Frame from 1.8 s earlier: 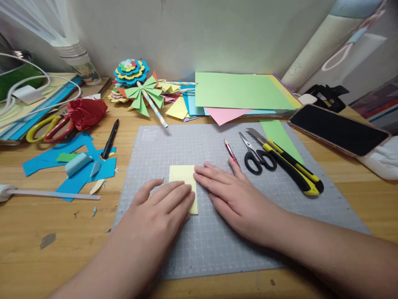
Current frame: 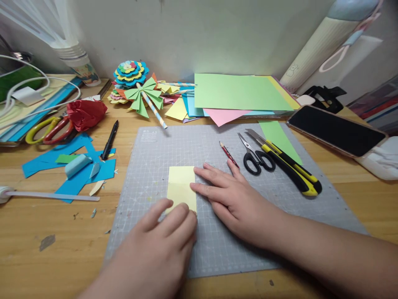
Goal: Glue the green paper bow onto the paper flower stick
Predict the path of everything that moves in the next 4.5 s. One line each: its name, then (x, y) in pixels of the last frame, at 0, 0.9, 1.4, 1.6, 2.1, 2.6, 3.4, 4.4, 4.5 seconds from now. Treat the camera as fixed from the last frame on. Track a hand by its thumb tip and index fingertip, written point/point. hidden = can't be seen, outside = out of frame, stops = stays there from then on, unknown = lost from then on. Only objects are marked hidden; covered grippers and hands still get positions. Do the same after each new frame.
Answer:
pale yellow paper strip: (182, 189) (181, 193) (182, 191) (184, 191) (185, 188) (186, 193) (199, 251) (203, 267) (200, 274)
left hand: (192, 236)/(195, 233) (168, 230)/(162, 242) (180, 210)/(177, 217) (180, 213)/(177, 217) (178, 213)/(181, 210) (182, 208)/(187, 194) (192, 233)/(195, 248) (189, 225)/(192, 237) (186, 232)/(187, 245)
right hand: (213, 198)/(190, 189) (202, 200)/(189, 194) (195, 223)/(191, 213) (198, 208)/(194, 214) (199, 221)/(189, 211) (196, 198)/(188, 192) (212, 231)/(213, 248) (199, 229)/(211, 243) (197, 235)/(208, 250)

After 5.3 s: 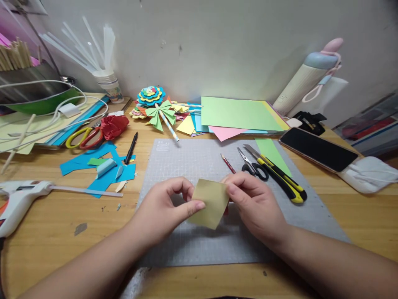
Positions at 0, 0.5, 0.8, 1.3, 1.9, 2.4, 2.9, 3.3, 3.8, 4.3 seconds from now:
pale yellow paper strip: (209, 203) (205, 205) (204, 194) (184, 197) (189, 206) stops
left hand: (204, 202)/(194, 204) (188, 195)/(204, 190) (197, 205)/(203, 176) (192, 180)/(189, 185) (217, 246)/(220, 249) (213, 250)/(221, 256) (214, 230)/(215, 238) (207, 206)/(218, 219) (209, 208)/(201, 238) (219, 250)/(207, 274)
right hand: (229, 182)/(225, 193) (211, 197)/(205, 190) (221, 184)/(223, 184) (236, 200)/(230, 202) (220, 259)/(223, 241) (220, 272)/(222, 252) (235, 263)/(231, 243) (221, 221)/(225, 210) (224, 207)/(228, 225) (222, 225)/(220, 223)

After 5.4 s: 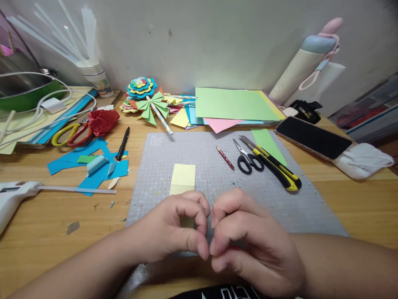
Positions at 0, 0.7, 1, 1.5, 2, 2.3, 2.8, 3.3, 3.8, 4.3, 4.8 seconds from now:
pale yellow paper strip: (182, 189) (182, 189) (182, 189) (182, 189) (182, 189) (182, 189) (182, 189) (182, 189) (192, 202) (199, 215) (195, 216)
left hand: (223, 256)/(205, 249) (222, 243)/(206, 245) (222, 246)/(207, 248) (222, 242)/(204, 243) (224, 240)/(204, 242) (224, 245)/(205, 243) (177, 175)/(178, 173) (173, 179)/(172, 166) (184, 180)/(176, 166) (195, 188)/(188, 168) (191, 185)/(194, 188)
right hand: (214, 260)/(215, 258) (218, 240)/(220, 250) (216, 239)/(221, 249) (218, 239)/(221, 248) (215, 240)/(217, 251) (217, 237)/(221, 249) (237, 145)/(248, 148) (212, 178)/(214, 165) (210, 176)/(209, 172) (207, 179)/(209, 177) (205, 188)/(202, 185)

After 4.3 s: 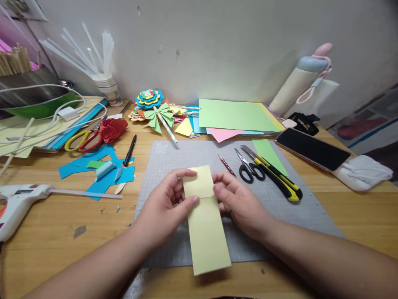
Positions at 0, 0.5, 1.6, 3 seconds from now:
pale yellow paper strip: (206, 219) (203, 220) (188, 216) (185, 213)
left hand: (200, 194)/(193, 175) (196, 192)/(199, 195) (196, 195)/(191, 202) (191, 193)/(190, 183)
right hand: (212, 186)/(213, 185) (209, 195)/(207, 192) (235, 175)/(223, 193) (219, 197)/(225, 194)

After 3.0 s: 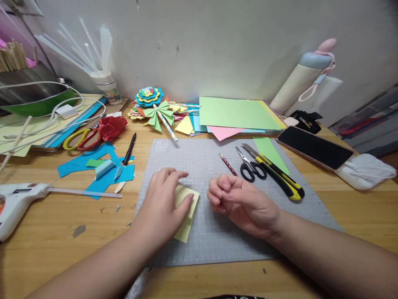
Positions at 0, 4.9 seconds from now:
pale yellow paper strip: (186, 213) (197, 217)
left hand: (191, 192)/(191, 182) (199, 196)/(190, 198)
right hand: (221, 197)/(226, 193) (243, 210)/(233, 190)

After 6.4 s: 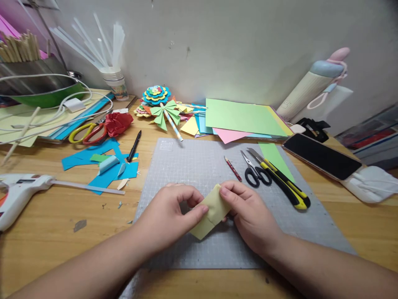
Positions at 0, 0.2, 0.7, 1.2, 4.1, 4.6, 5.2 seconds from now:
pale yellow paper strip: (211, 212) (213, 212) (205, 224) (207, 247) (200, 225) (205, 227) (201, 224)
left hand: (208, 206)/(203, 214) (208, 210)/(203, 213) (201, 200)/(202, 199) (200, 217)/(201, 222) (191, 199)/(190, 203) (204, 238)/(206, 211) (197, 199)/(199, 197)
right hand: (220, 188)/(218, 200) (218, 191)/(217, 205) (211, 203)/(214, 212) (206, 219)/(212, 226) unknown

